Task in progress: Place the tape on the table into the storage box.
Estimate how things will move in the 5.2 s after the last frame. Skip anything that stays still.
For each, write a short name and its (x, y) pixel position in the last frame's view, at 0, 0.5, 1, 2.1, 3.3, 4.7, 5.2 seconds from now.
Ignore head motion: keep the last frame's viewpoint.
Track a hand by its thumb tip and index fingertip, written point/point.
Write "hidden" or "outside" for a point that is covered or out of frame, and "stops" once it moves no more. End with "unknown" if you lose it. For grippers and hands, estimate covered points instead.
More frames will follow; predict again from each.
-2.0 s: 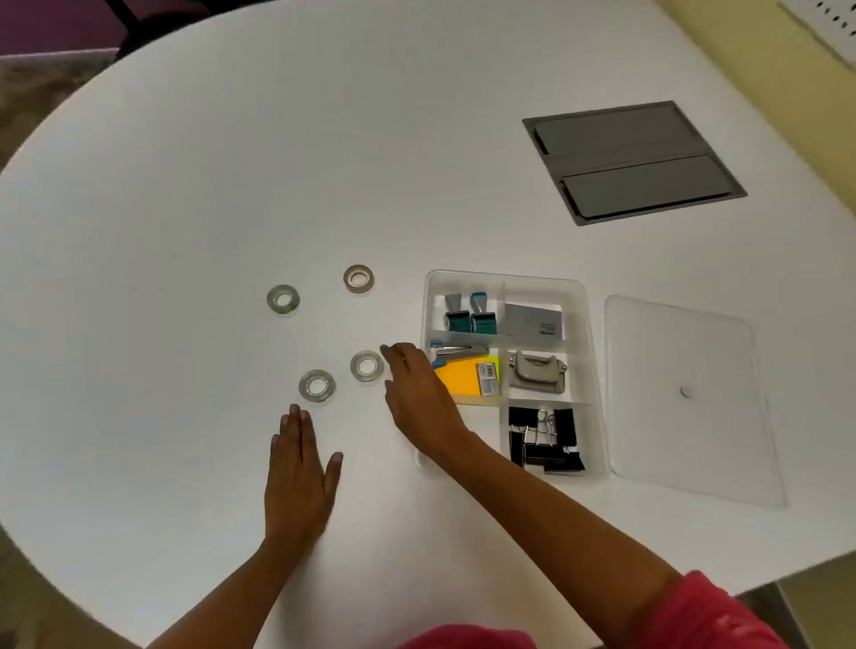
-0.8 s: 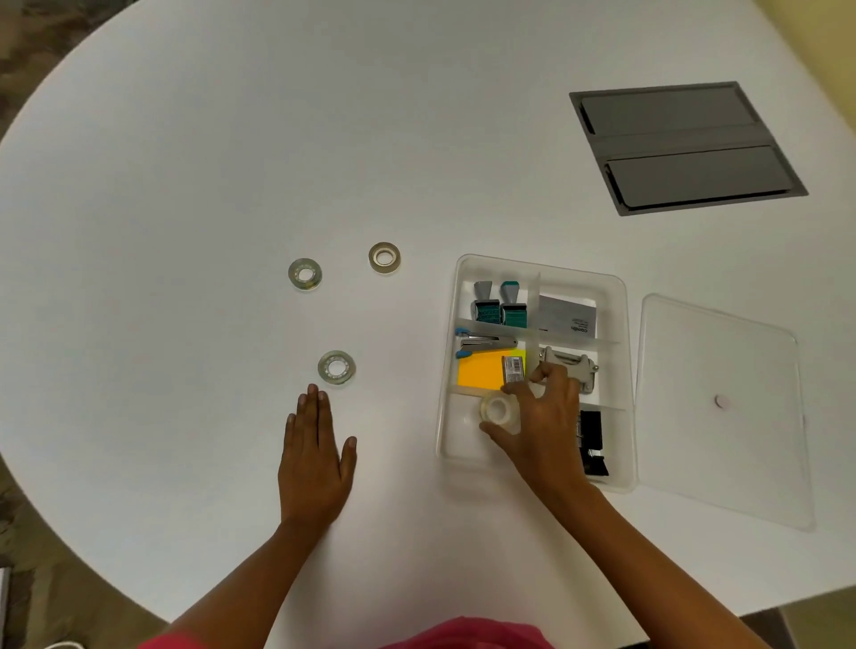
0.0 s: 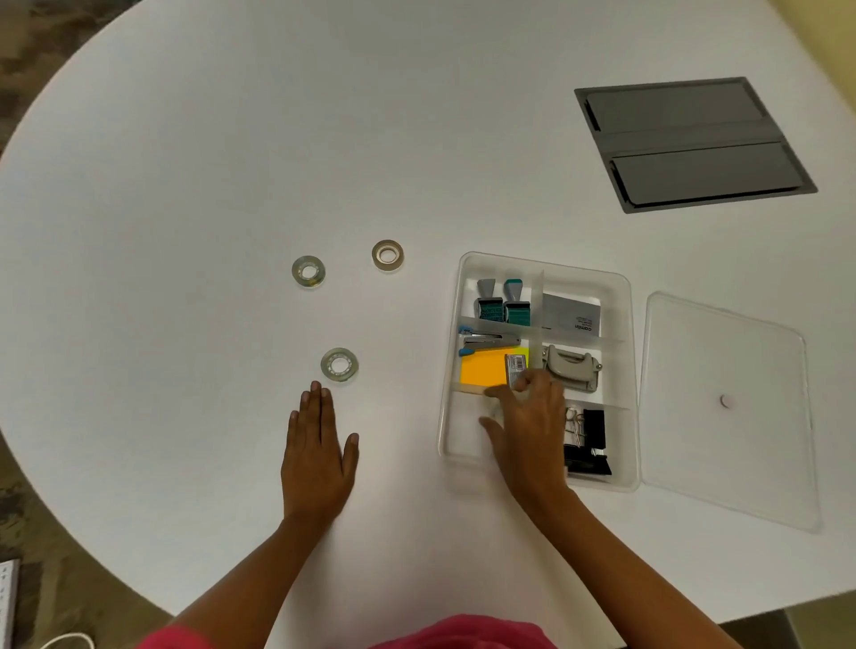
clear greenish tape roll: (340, 364) (334, 361) hidden (463, 421) stops
brownish tape roll: (388, 254) (388, 254) (388, 254) (384, 254) (486, 411) (477, 441) (477, 441)
clear greenish tape roll: (309, 270) (309, 270) (309, 270) (309, 270) (309, 270) (306, 269) (376, 306)
right hand: (484, 435)/(495, 402) (347, 386)/(318, 346) (413, 406)/(394, 354) (415, 269)/(383, 239) (468, 424)/(478, 391) (326, 289)/(292, 273) (375, 326)/(357, 293)

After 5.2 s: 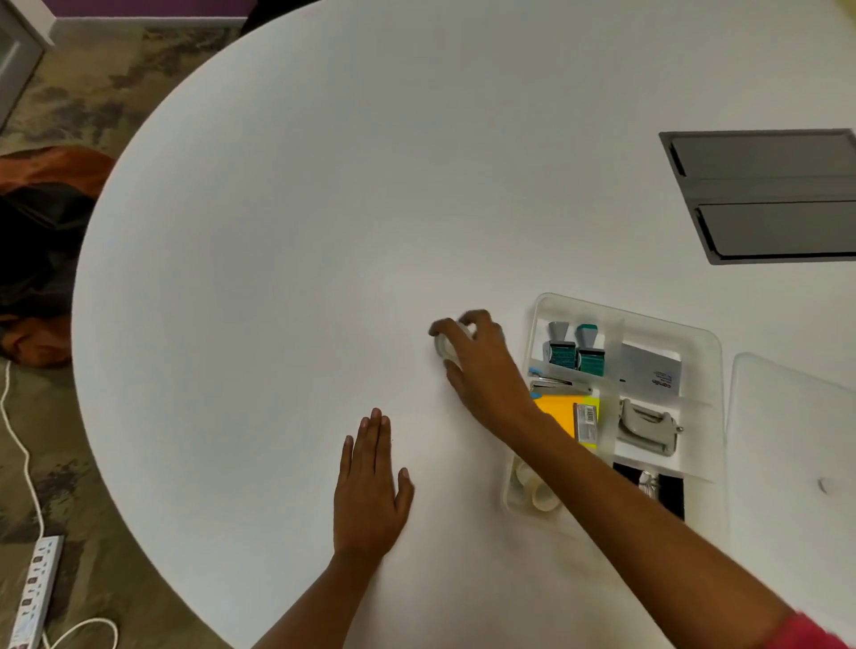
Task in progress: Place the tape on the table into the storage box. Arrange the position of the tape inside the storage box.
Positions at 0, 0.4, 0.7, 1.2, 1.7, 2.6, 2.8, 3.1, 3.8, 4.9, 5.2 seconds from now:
brownish tape roll: (543, 495) (543, 495) (543, 495) (543, 495) (543, 495) (543, 495) (543, 495) (543, 495) (543, 495) (536, 491) (537, 472)
clear greenish tape roll: (452, 341) (559, 476) (550, 492) hidden hidden hidden (557, 491) (582, 510) (579, 507) hidden hidden
left hand: (400, 472)/(381, 422) (397, 471)/(380, 422) (402, 459)/(396, 422) (490, 476)/(496, 460) (510, 485)/(511, 485) (510, 481)/(509, 485) (508, 482)/(509, 485) (508, 481)/(507, 487) (509, 480)/(502, 487) stops
right hand: (449, 362)/(435, 327) (539, 493)/(557, 452) (538, 499)/(557, 461) (629, 524)/(609, 478) (600, 508)/(587, 486) (567, 488)/(555, 463) (575, 486)/(562, 462) (602, 517)/(609, 516) (596, 513)/(601, 502) (543, 477)/(543, 461) (562, 485)/(561, 480)

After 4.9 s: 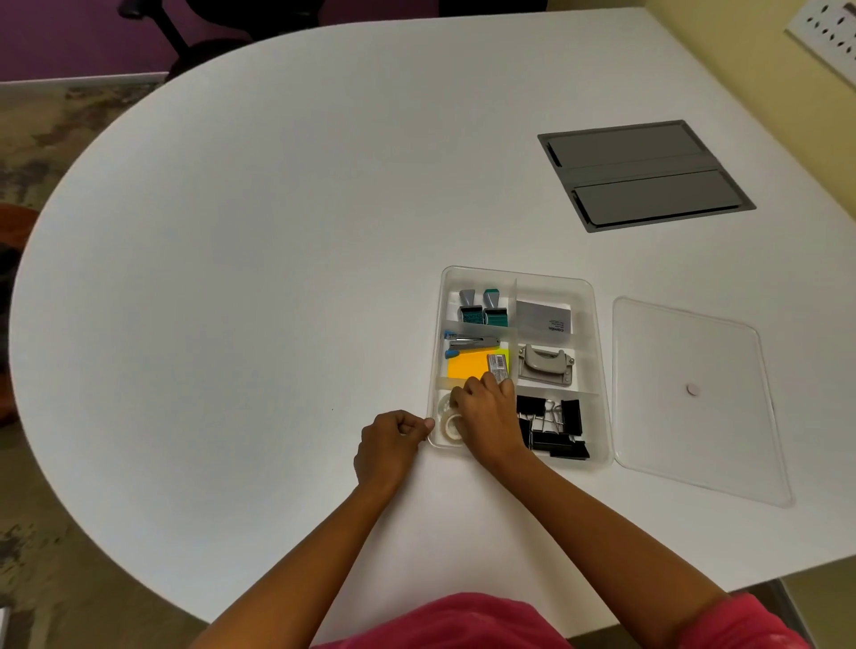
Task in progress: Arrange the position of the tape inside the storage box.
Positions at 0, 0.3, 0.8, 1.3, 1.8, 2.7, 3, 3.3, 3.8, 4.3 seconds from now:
brownish tape roll: (456, 426) (453, 407) (452, 405) (452, 416) (458, 425) stops
right hand: (462, 415)/(461, 403) (477, 418)/(475, 412) (477, 423)/(474, 418) (454, 402)/(458, 389) (465, 411)/(458, 399) (489, 413)/(479, 388) (483, 417)/(477, 389) (462, 412)/(444, 400) (460, 417)/(443, 403) (604, 431)/(580, 402)

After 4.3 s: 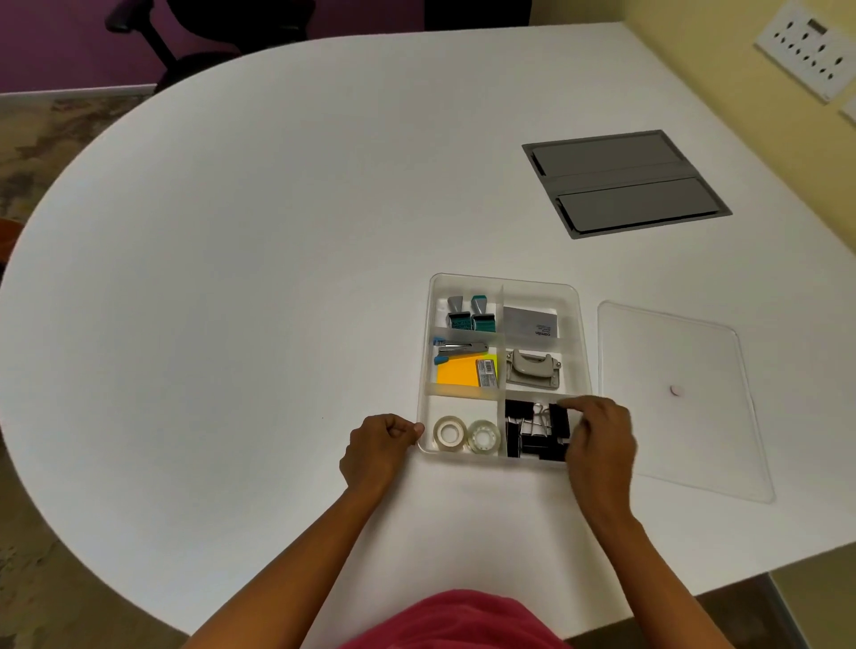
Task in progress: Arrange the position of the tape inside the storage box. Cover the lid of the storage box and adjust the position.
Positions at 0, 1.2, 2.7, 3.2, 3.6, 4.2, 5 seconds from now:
clear plastic lid: (675, 391) (707, 407) (516, 372) (508, 364) stops
left hand: (421, 421)/(415, 436) (421, 421)/(414, 436) (426, 429)/(422, 438) (422, 448)/(416, 439) (420, 432)/(421, 441) (416, 435)/(418, 439) (440, 279)/(431, 291)
right hand: (590, 432)/(566, 404) (642, 429)/(638, 437) (605, 475)/(598, 481) (594, 458)/(593, 457) (595, 452)/(588, 461) (593, 454)/(588, 464) (570, 301)/(576, 310)

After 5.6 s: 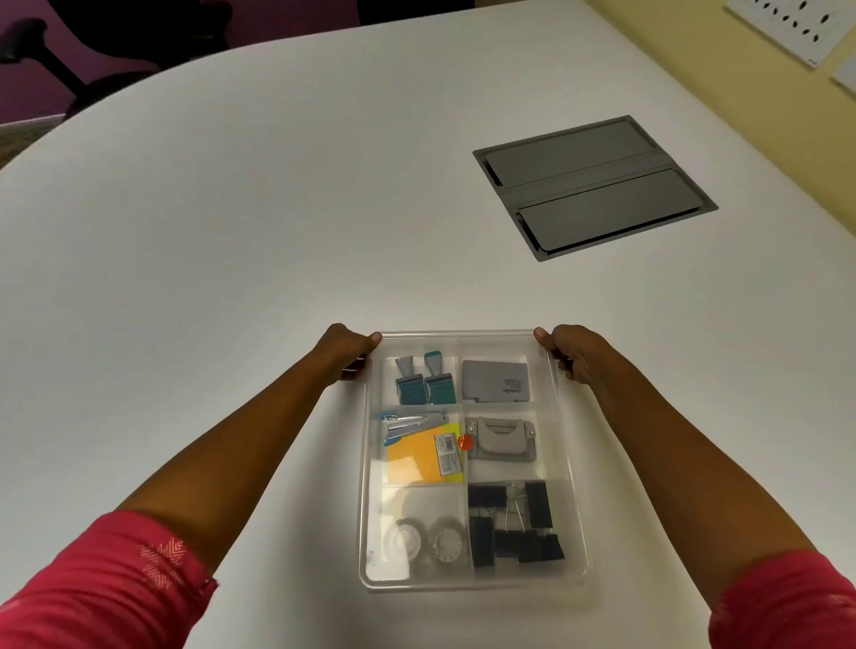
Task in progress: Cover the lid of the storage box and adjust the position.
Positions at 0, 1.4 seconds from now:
left hand: (380, 336)/(368, 349) (403, 496)/(373, 443)
right hand: (537, 334)/(549, 351) (522, 487)/(557, 438)

